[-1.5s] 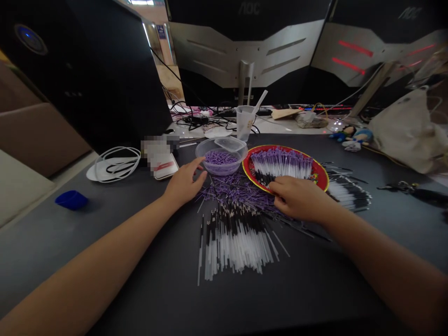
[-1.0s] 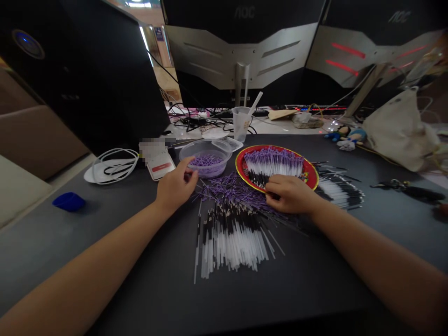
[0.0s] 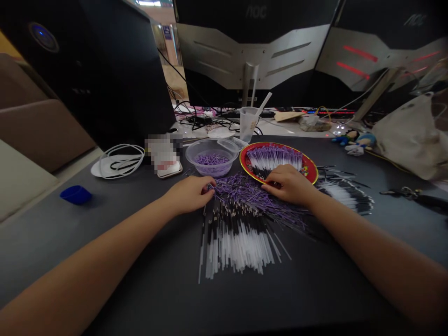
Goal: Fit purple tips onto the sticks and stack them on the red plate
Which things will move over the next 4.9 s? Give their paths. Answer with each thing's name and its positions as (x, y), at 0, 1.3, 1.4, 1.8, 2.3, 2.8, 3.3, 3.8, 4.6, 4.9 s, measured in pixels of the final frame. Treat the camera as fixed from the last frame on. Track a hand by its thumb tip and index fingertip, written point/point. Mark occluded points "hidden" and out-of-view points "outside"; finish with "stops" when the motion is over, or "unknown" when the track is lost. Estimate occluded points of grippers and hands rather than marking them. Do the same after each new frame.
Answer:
thin clear and black stick: hidden (237, 193) (237, 185) (229, 182) (229, 186) (231, 187) (236, 191) (243, 195) (239, 198) (240, 200)
left hand: (214, 192)/(216, 189) (233, 199)/(237, 196) (228, 192)/(230, 192) (227, 189)/(226, 189) (229, 192)/(228, 191) (230, 194)/(230, 192) (230, 199)/(232, 196) (233, 203)/(237, 201) stops
right hand: (264, 186)/(266, 186) (252, 194)/(248, 190) (255, 190)/(251, 184) (254, 195)/(253, 198) (260, 192)/(260, 192) (253, 195)/(253, 198) (257, 190)/(252, 181) (265, 181)/(268, 179) (262, 183)/(262, 185) (260, 183)/(260, 185)

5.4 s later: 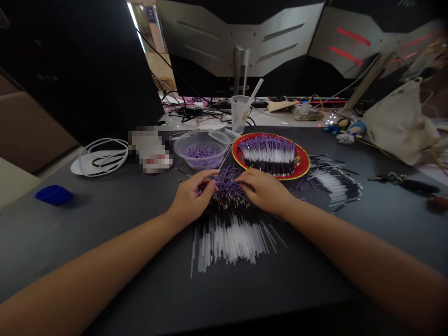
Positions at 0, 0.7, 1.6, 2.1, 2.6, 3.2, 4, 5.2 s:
thin clear and black stick: (219, 170) (217, 177) (221, 193) (222, 193) (228, 188) (226, 183) (224, 182) (229, 187)
left hand: (216, 183)/(220, 175) (224, 199)/(233, 189) (223, 195)/(226, 192) (224, 195)/(226, 192) (231, 196)/(229, 194) (225, 188)/(223, 196) (224, 187)/(225, 185) (227, 193)/(229, 195)
right hand: (244, 185)/(236, 184) (246, 185)/(246, 188) (250, 181)/(246, 182) (246, 183)/(245, 181) (235, 185)/(235, 183) (237, 182)/(237, 180) (240, 179)/(245, 177) (238, 184)/(240, 182)

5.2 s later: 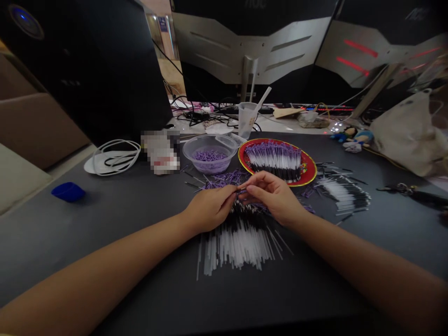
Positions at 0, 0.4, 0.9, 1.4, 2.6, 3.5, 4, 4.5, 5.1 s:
thin clear and black stick: (237, 190) (236, 194) (232, 182) (236, 196) (288, 162) hidden hidden hidden hidden
left hand: (234, 197)/(235, 198) (233, 199)/(235, 195) (223, 185)/(223, 184) (226, 185)/(229, 176) (207, 178)/(211, 172) (218, 185)/(223, 183) (220, 188)/(227, 179) (223, 195)/(230, 189) (227, 200)/(232, 196)
right hand: (246, 189)/(248, 186) (239, 202)/(237, 198) (265, 179)/(265, 183) (247, 202)/(241, 202) (290, 160)/(286, 160) (250, 191)/(249, 194) (257, 185)/(248, 184) (256, 186)/(249, 180) (249, 192)/(247, 181)

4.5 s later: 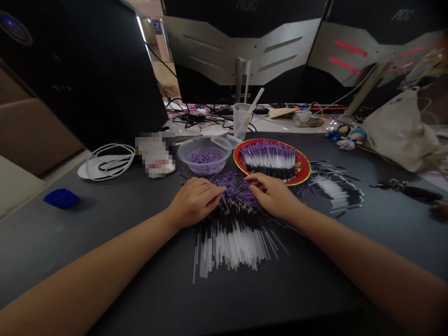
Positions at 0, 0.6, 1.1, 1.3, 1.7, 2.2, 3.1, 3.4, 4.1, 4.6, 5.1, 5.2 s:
thin clear and black stick: hidden hidden hidden hidden (234, 198) (234, 193) (234, 196) (233, 196) (222, 186) (229, 209) (222, 191) (229, 190)
left hand: (218, 197)/(226, 190) (222, 202)/(227, 198) (231, 211)/(236, 208) (230, 208)/(232, 205) (227, 207)/(233, 204) (222, 199)/(226, 195) (224, 201)/(229, 197) (225, 202)/(225, 201) (219, 193)/(222, 191) (221, 198)/(229, 192) (222, 195)/(226, 179) (225, 199)/(230, 187)
right hand: (251, 187)/(244, 181) (244, 193)/(243, 182) (240, 204)/(235, 195) (240, 205)/(235, 203) (239, 202)/(237, 199) (246, 183)/(246, 184) (246, 186)/(247, 188) (244, 192)/(241, 193) (256, 206)/(253, 205) (254, 202)/(250, 200) (248, 190)/(251, 187) (249, 186)/(254, 183)

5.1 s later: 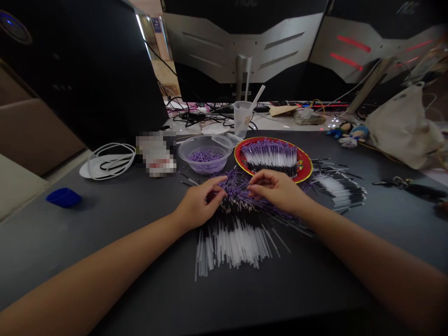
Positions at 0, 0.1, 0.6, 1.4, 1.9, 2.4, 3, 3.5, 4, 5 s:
thin clear and black stick: (223, 189) (229, 188) (234, 192) (235, 193) (236, 192) (235, 192) (236, 190) (234, 196) (246, 184) (286, 162)
left hand: (223, 194)/(227, 178) (225, 198)/(230, 185) (228, 204)/(235, 193) (227, 205)/(234, 194) (228, 205)/(234, 194) (227, 205)/(235, 192) (223, 195)/(229, 190) (219, 188)/(223, 182) (223, 194)/(229, 183) (216, 192)/(219, 190)
right hand: (248, 188)/(252, 186) (250, 184)/(255, 181) (255, 178)/(260, 176) (255, 178)/(259, 177) (253, 181)/(256, 180) (254, 180)/(256, 179) (248, 190)/(246, 191) (246, 206)/(235, 198) (253, 190)/(246, 184) (293, 162)/(286, 162)

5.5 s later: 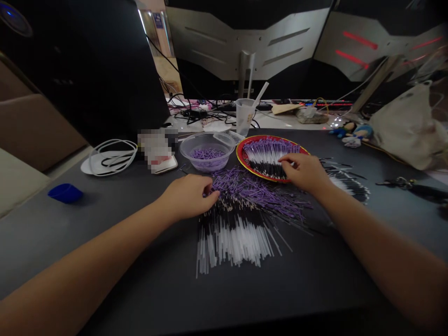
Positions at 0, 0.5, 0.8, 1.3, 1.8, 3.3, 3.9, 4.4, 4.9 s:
thin clear and black stick: hidden (203, 235) (199, 239) (198, 221) (208, 189) (231, 190) (232, 192) stops
small purple tip: hidden hidden hidden hidden hidden (258, 168) (259, 175) stops
left hand: (217, 193)/(206, 196) (217, 220)/(197, 229) (220, 220)/(205, 229) (223, 206)/(206, 214) (213, 173)/(218, 185) (225, 199)/(228, 204) (227, 202)/(230, 206) (227, 204)/(231, 208) unknown
right hand: (284, 163)/(277, 163) (258, 197)/(250, 194) (257, 196)/(253, 196) (256, 195)/(252, 195) (248, 196)/(245, 196) (257, 171)/(258, 169) (257, 174)/(263, 173) stops

